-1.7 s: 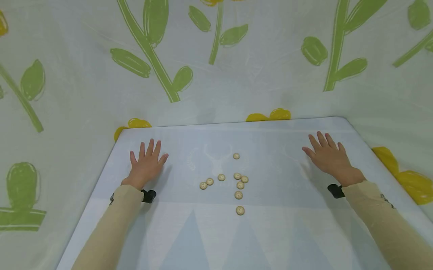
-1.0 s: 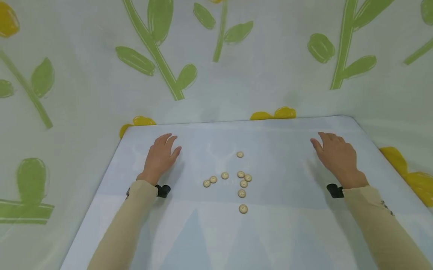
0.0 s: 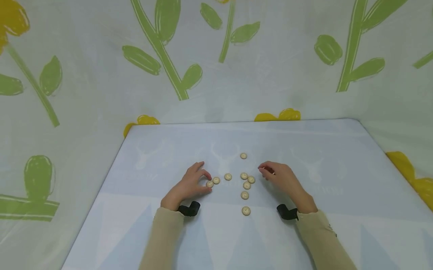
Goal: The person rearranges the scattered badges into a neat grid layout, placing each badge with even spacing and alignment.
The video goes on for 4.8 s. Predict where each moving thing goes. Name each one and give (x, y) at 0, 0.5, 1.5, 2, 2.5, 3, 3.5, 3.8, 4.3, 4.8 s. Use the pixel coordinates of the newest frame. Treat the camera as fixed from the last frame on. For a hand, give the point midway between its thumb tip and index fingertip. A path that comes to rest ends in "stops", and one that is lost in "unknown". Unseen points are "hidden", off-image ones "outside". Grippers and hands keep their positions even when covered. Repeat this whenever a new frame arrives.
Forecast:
round cream badge: (216, 180) (216, 180) (219, 180) (220, 182) (222, 174) (221, 169) (216, 167) (215, 167) stops
right hand: (259, 172) (234, 183) (217, 183) (220, 182) (221, 175) (219, 170) (215, 169) (213, 168) stops

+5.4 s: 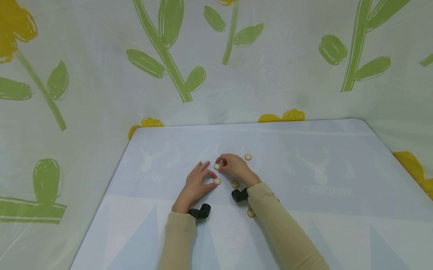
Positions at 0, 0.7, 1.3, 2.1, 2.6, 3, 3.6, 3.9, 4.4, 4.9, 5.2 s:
right hand: (217, 167) (220, 162) (227, 166) (235, 173) (235, 178) (234, 184) (234, 186) (234, 185) (234, 185) (235, 183) (234, 179)

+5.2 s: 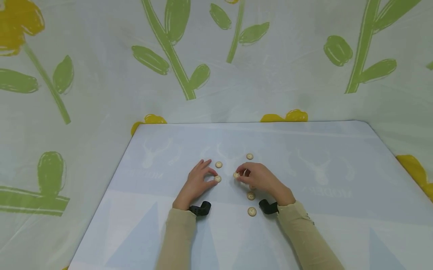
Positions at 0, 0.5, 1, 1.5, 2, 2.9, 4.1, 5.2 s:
round cream badge: (237, 175) (234, 166) (233, 164) (231, 161) (229, 158) (223, 153) (221, 151) (220, 152)
right hand: (236, 178) (234, 169) (232, 166) (230, 163) (228, 161) (223, 156) (223, 151) (221, 152)

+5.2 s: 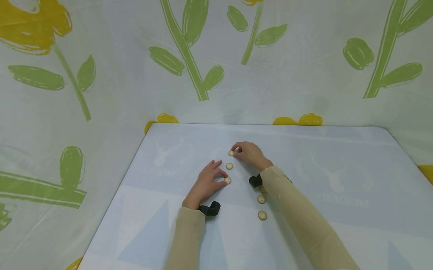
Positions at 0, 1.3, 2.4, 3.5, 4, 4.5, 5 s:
right hand: (232, 154) (235, 151) (249, 156) (263, 172) (260, 177) (261, 180) (261, 181)

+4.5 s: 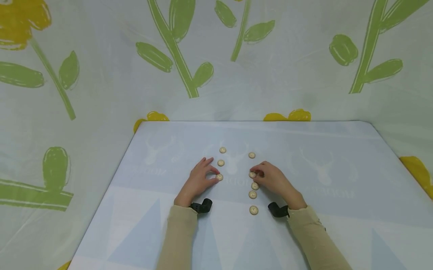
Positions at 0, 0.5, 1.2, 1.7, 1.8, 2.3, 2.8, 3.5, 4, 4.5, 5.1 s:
round cream badge: (252, 175) (253, 176) (254, 176) (255, 175) (255, 173) (254, 169) (258, 161) (248, 157) (241, 155) (239, 152) (236, 152)
right hand: (252, 177) (252, 178) (253, 178) (254, 177) (254, 175) (252, 171) (257, 163) (247, 159) (240, 156) (238, 153) (235, 153)

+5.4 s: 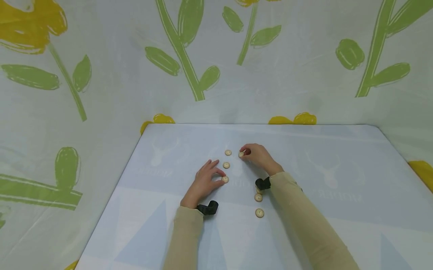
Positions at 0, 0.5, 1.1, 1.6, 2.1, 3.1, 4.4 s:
right hand: (240, 156) (241, 156) (241, 156) (241, 155) (241, 155) (240, 154) (254, 152)

